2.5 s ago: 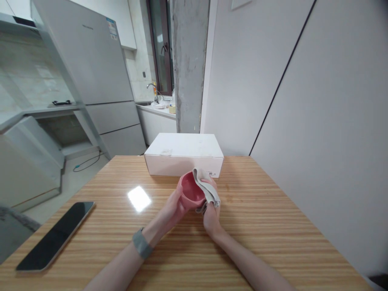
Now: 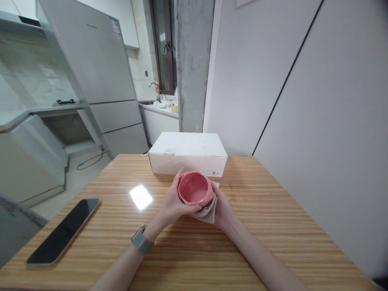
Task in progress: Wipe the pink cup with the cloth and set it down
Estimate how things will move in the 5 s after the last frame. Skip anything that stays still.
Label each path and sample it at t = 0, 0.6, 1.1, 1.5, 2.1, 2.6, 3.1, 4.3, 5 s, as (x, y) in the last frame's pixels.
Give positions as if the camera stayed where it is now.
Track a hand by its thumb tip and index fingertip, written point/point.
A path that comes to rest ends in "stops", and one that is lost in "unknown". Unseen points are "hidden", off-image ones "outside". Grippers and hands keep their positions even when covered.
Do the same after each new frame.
pink faceted cup: (195, 190) (197, 191) (197, 191) (197, 188) (197, 190) (194, 183) (190, 182) (238, 193) (257, 191)
light grey cloth: (209, 207) (214, 192) (209, 207) (215, 189) (213, 187) (202, 202) (210, 191) (284, 243) (286, 241)
left hand: (201, 207)/(186, 170) (205, 209)/(191, 172) (204, 210)/(188, 170) (204, 198)/(186, 175) (186, 181)/(198, 181) (196, 190)/(186, 174) (196, 193)/(179, 170) (247, 205)/(231, 177) (270, 200)/(251, 177)
right hand: (208, 181)/(196, 179) (214, 181)/(205, 178) (206, 182)/(195, 182) (215, 181)/(207, 178) (216, 182)/(210, 178) (205, 185)/(196, 184) (215, 182)/(205, 178) (287, 226)/(283, 206) (288, 222)/(284, 210)

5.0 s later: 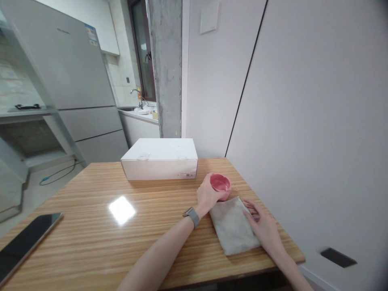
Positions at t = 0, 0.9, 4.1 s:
pink faceted cup: (221, 186) (123, 186) (123, 186)
left hand: (229, 193)/(217, 175) (196, 220)/(200, 223) (214, 196)/(208, 178)
right hand: (245, 210)/(243, 201) (221, 224)/(218, 216) (204, 243)/(209, 264)

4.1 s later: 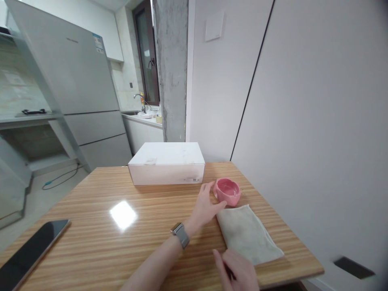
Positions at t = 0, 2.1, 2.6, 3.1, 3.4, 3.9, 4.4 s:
light grey cloth: (247, 234) (169, 240) (93, 259) (82, 262) stops
left hand: (225, 204)/(218, 184) (150, 228)/(156, 212) (84, 256)/(91, 238) (161, 246)/(163, 254) (163, 250)/(164, 258) stops
right hand: (219, 254)/(224, 278) (158, 265)/(156, 260) (197, 254)/(194, 245) (179, 242)/(182, 255) (178, 247)/(179, 260) stops

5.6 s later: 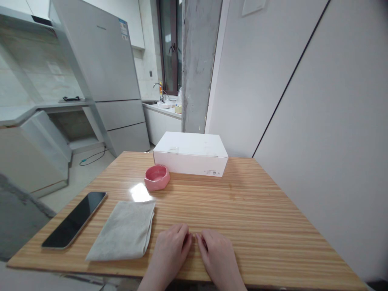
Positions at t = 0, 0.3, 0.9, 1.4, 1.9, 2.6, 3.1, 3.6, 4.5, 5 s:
pink faceted cup: (157, 177) (157, 177) (157, 177) (157, 177) (186, 182) (192, 183) (192, 183) (192, 183) (194, 181) (202, 187)
light grey cloth: (126, 230) (126, 230) (126, 230) (126, 230) (126, 230) (126, 230) (117, 257) (159, 228) (230, 180) (219, 175)
left hand: (186, 233)/(187, 240) (186, 233)/(186, 241) (179, 215)/(177, 219) (162, 181)/(154, 168) (190, 185)/(183, 171) unknown
right hand: (201, 235)/(201, 247) (200, 235)/(200, 246) (200, 234)/(201, 246) (201, 234)/(201, 246) (201, 234)/(201, 247) (202, 234)/(202, 247) (202, 234)/(201, 247) (219, 228)/(198, 224) (225, 176)/(223, 175) (218, 180)/(211, 174)

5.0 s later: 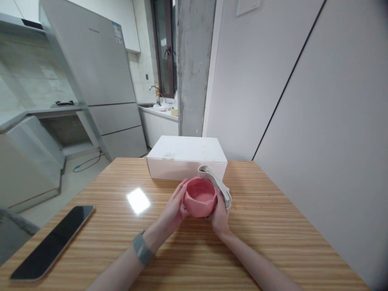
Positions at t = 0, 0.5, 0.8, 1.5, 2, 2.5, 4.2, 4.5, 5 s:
pink faceted cup: (200, 197) (193, 200) (188, 202) (186, 208) (193, 204) (186, 212) (193, 207) (185, 217) (196, 208)
light grey cloth: (218, 187) (197, 209) (198, 206) (203, 219) (209, 211) (202, 223) (210, 214) (202, 226) (212, 214)
right hand: (217, 190)/(210, 182) (197, 229)/(187, 203) (193, 219)/(181, 205) (193, 231)/(182, 220) (201, 222)/(193, 214) (192, 232)/(185, 221) (200, 223)/(195, 216) (191, 238)/(186, 225) (206, 223)/(200, 219)

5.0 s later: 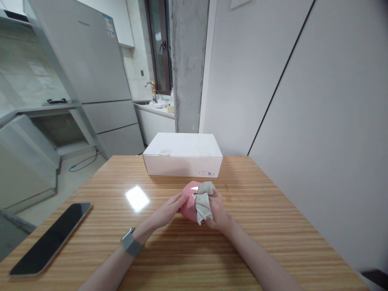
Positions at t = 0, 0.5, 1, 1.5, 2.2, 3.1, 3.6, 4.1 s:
pink faceted cup: (192, 201) (181, 211) (186, 205) (183, 210) (195, 198) (189, 204) (184, 208) (174, 191)
light grey cloth: (204, 203) (195, 220) (200, 212) (195, 222) (207, 204) (204, 213) (197, 219) (206, 187)
left hand: (188, 194)/(197, 194) (182, 186)/(193, 196) (185, 189)/(192, 189) (182, 187)/(189, 195) (187, 194)/(198, 193) (186, 196)/(191, 181) (187, 193)/(195, 186) (163, 176)/(174, 174)
right hand: (201, 214)/(196, 211) (190, 233)/(180, 219) (194, 225)/(187, 216) (191, 230)/(186, 223) (201, 216)/(197, 211) (192, 225)/(193, 217) (191, 228)/(184, 219) (212, 183)/(206, 181)

